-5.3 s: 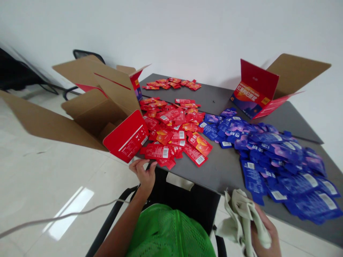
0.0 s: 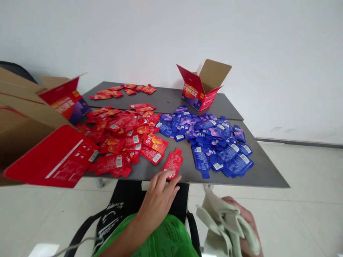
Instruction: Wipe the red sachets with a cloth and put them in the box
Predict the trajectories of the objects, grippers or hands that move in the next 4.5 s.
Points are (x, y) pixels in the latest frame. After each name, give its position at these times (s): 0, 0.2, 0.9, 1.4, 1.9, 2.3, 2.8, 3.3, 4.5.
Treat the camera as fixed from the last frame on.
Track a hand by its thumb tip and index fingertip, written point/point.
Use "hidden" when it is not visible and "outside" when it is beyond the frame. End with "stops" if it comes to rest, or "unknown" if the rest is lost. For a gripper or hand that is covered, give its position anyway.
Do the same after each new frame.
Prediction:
pale green cloth: (225, 225) (216, 194) (178, 166) (181, 163) (182, 162) (180, 159) (179, 161) (205, 202) (214, 191)
red sachet: (173, 164) (172, 165) (167, 170) (171, 168) (171, 168) (171, 167) (170, 167) (177, 162) (186, 166)
left hand: (176, 185)/(180, 175) (173, 193)/(179, 185) (165, 187)/(172, 184) (165, 185)/(173, 182) (165, 185)/(174, 181) (165, 185)/(174, 180) (166, 185)/(174, 181) (177, 158)/(177, 148) (178, 190)/(186, 184)
right hand: (223, 217)/(219, 208) (216, 187)/(216, 174) (181, 163)/(170, 152) (184, 159)/(174, 148) (186, 158)/(176, 148) (185, 156)/(175, 147) (183, 158)/(175, 148) (205, 188)/(203, 174) (213, 183)/(211, 168)

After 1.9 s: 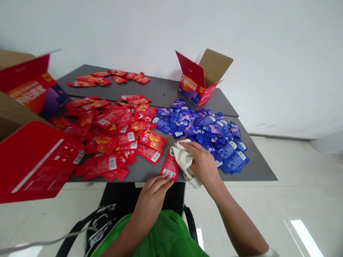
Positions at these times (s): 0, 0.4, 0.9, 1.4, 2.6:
pale green cloth: (184, 161) (180, 157) (179, 159) (211, 205) (221, 194)
red sachet: (171, 167) (171, 166) (170, 167) (178, 160) (187, 164)
left hand: (166, 186)/(174, 181) (166, 185)/(175, 180) (167, 186)/(175, 181) (177, 156)/(176, 146) (179, 190)/(188, 184)
right hand: (187, 157)/(176, 146) (185, 154)/(175, 145) (184, 156)/(174, 146) (211, 190)/(209, 175) (219, 184)/(218, 170)

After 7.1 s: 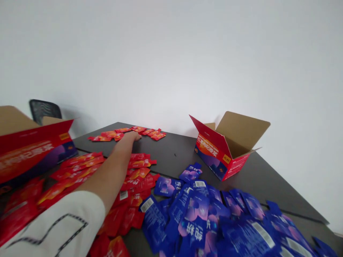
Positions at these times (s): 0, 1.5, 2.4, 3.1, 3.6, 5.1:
red sachet: hidden (322, 221) outside outside outside outside

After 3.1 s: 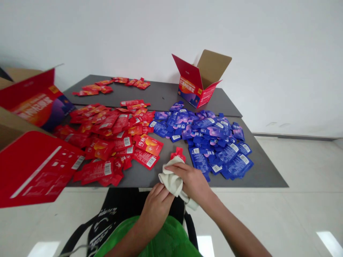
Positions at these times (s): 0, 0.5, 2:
pale green cloth: (174, 180) (174, 181) (189, 165)
red sachet: (178, 157) (179, 156) (176, 168)
left hand: (175, 194)/(180, 191) (173, 193)/(178, 192) (176, 186)/(181, 182)
right hand: (177, 175)/(166, 167) (180, 172)/(168, 162) (192, 156)/(184, 143)

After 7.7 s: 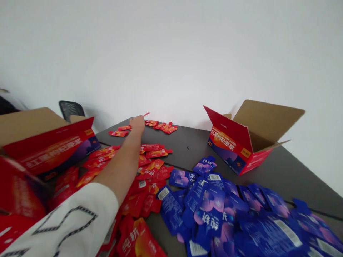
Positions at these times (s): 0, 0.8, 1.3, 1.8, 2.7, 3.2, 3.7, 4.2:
red sachet: (145, 115) hidden outside outside outside outside outside outside

